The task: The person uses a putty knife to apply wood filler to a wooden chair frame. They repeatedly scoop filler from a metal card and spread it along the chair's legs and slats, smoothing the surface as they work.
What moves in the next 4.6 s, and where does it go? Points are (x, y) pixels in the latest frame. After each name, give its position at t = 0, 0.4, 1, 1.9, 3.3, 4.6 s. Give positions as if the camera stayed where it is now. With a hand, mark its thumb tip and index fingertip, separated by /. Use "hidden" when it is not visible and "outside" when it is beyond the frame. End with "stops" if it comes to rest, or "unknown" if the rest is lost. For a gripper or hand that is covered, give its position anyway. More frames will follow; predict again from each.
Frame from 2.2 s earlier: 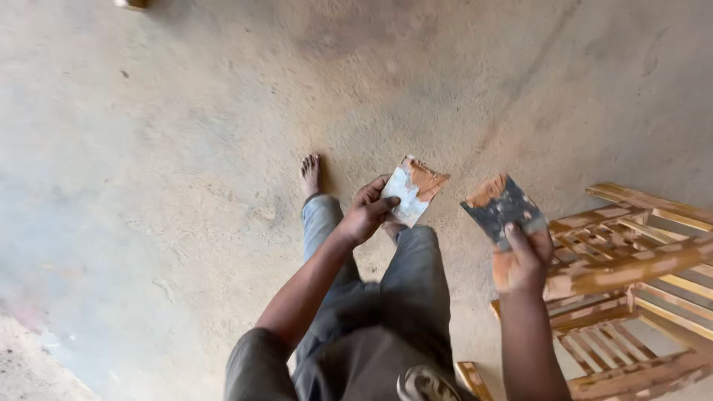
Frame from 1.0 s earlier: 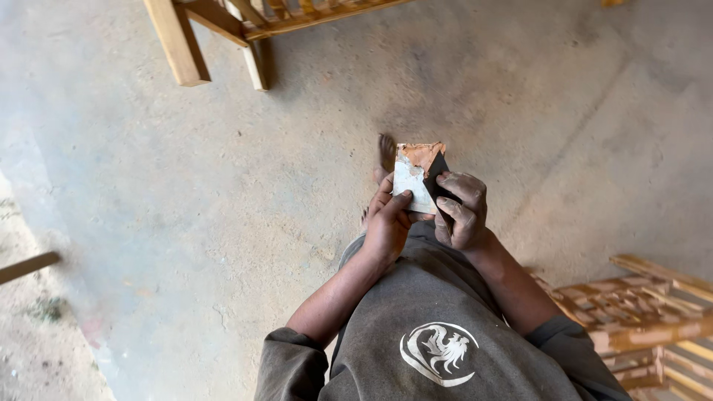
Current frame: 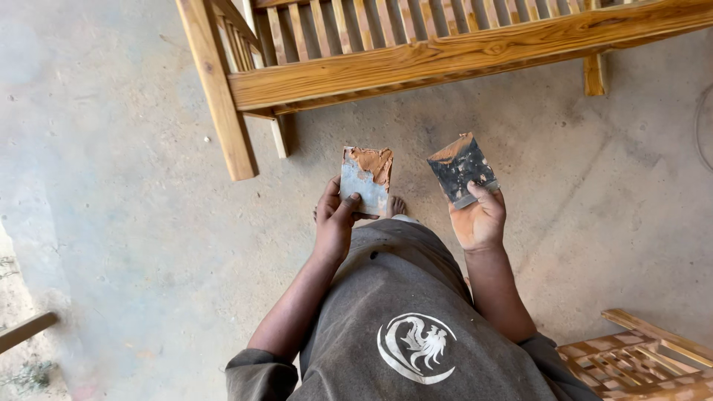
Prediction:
silver metal card with filler: (367, 182) (346, 168) (340, 178) (330, 203) (313, 196) (239, 225)
black putty knife blade: (462, 169) (409, 175) (394, 162) (326, 154) (343, 174) (326, 188)
left hand: (354, 194)/(354, 171) (333, 183)/(333, 161) (320, 195)/(327, 170) (306, 215)/(322, 183) (293, 208)/(304, 184) (232, 229)/(248, 204)
right hand: (471, 184)/(473, 162) (416, 178)/(428, 162) (394, 158)/(405, 146) (356, 162)/(325, 169) (349, 170)/(342, 155) (339, 187)/(335, 172)

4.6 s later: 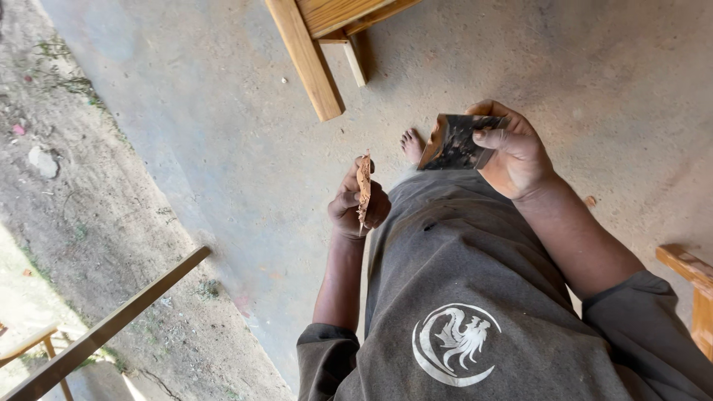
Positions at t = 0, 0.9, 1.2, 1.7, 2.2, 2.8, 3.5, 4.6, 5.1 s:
silver metal card with filler: (364, 192) (411, 132) (394, 126) (381, 122) (401, 118) (388, 116) (413, 152) (411, 139) (425, 114)
black putty knife blade: (459, 141) (418, 114) (440, 111) (462, 96) (411, 94) (507, 81) (433, 124) (453, 129) (459, 126)
left hand: (358, 197)/(369, 168) (399, 157)/(396, 130) (379, 152)/(379, 120) (368, 149)/(358, 117) (388, 143)/(371, 117) (377, 139)/(354, 117) (390, 155)/(394, 136) (403, 143)/(395, 124) (430, 141)/(416, 111)
right hand: (476, 138)/(469, 119) (414, 174)/(415, 147) (450, 146)/(440, 132) (499, 92)/(484, 65) (448, 131)/(430, 106) (538, 87)/(537, 45) (457, 114)/(411, 121) (454, 128)/(439, 118) (461, 120)/(450, 110)

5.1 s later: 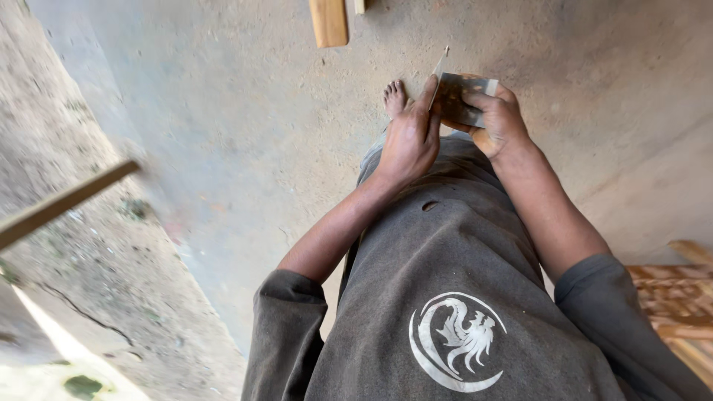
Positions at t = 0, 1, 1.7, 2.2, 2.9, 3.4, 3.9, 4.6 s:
silver metal card with filler: (438, 80) (356, 85) (365, 75) (390, 65) (386, 79) (399, 103) (402, 99) (394, 79)
black putty knife blade: (463, 100) (468, 84) (426, 103) (428, 97) (499, 98) (470, 97) (437, 116) (502, 92)
left hand: (435, 111)/(430, 74) (328, 101)/(336, 71) (332, 97)/(335, 62) (354, 84)/(347, 54) (347, 92)/(340, 64) (374, 94)/(377, 71) (399, 105)/(379, 55) (362, 95)/(338, 50)
right hand: (468, 95)/(459, 80) (481, 82)/(483, 56) (439, 102)/(442, 74) (440, 92)/(431, 64) (510, 92)/(518, 64) (474, 91)/(465, 70) (436, 110)/(435, 92) (514, 96)/(523, 71)

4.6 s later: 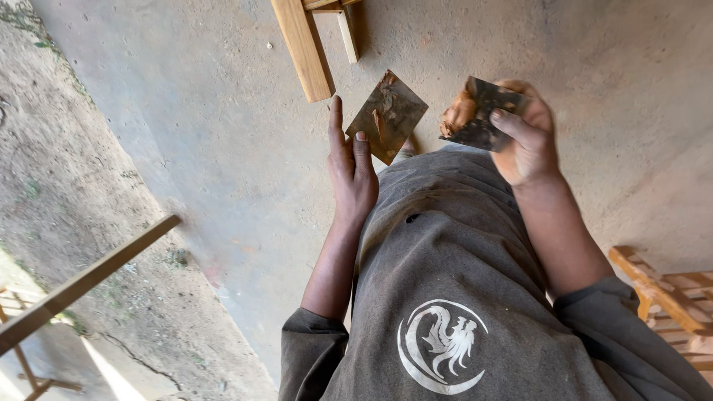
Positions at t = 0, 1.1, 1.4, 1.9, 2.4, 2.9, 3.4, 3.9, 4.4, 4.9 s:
silver metal card with filler: (387, 116) (407, 127) (393, 134) (397, 141) (376, 132) (381, 122) (361, 139) (294, 172) (311, 212) (310, 163)
black putty knife blade: (482, 114) (519, 85) (485, 103) (421, 143) (477, 77) (457, 106) (454, 97) (441, 153) (414, 275) (390, 78)
left hand: (361, 133)/(336, 99) (369, 128)/(381, 114) (361, 129)/(374, 120) (365, 128)/(391, 126) (337, 127)/(360, 124) (342, 128)/(365, 127) (317, 149)/(337, 146) (273, 189)/(276, 163) (291, 232)/(293, 209) (283, 190)/(294, 169)
right hand: (494, 116)/(499, 94) (543, 97)/(546, 68) (508, 116)/(508, 82) (435, 171)/(421, 174) (493, 93)/(485, 63) (487, 131)/(477, 92) (473, 112)/(460, 77) (421, 256)/(386, 257) (521, 329)/(470, 354) (394, 77)/(387, 55)

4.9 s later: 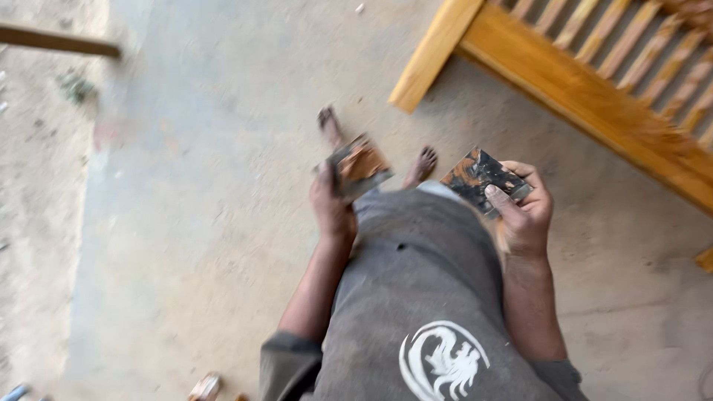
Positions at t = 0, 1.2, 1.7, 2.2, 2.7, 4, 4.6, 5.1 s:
silver metal card with filler: (356, 168) (220, 2) outside outside outside outside outside outside
black putty knife blade: (485, 182) outside (482, 2) hidden hidden hidden outside outside
left hand: (318, 169)/(337, 159) outside outside outside outside outside outside outside
right hand: (489, 185)/(497, 167) outside (486, 19)/outside (465, 76)/(463, 53) (449, 88)/(439, 68) unknown

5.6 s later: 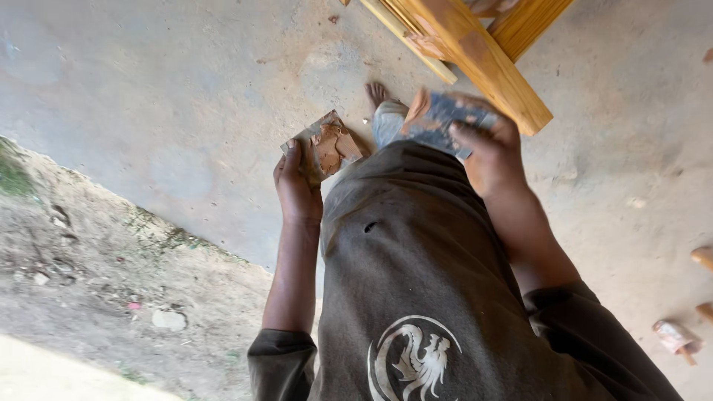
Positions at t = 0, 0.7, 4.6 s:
silver metal card with filler: (321, 148) (290, 128) (308, 108)
black putty knife blade: (448, 123) outside hidden
left hand: (292, 144)/(309, 141) (256, 114)/(275, 108) (268, 101)/(287, 97)
right hand: (453, 131)/(452, 103) (391, 24)/outside (417, 25)/(419, 13)

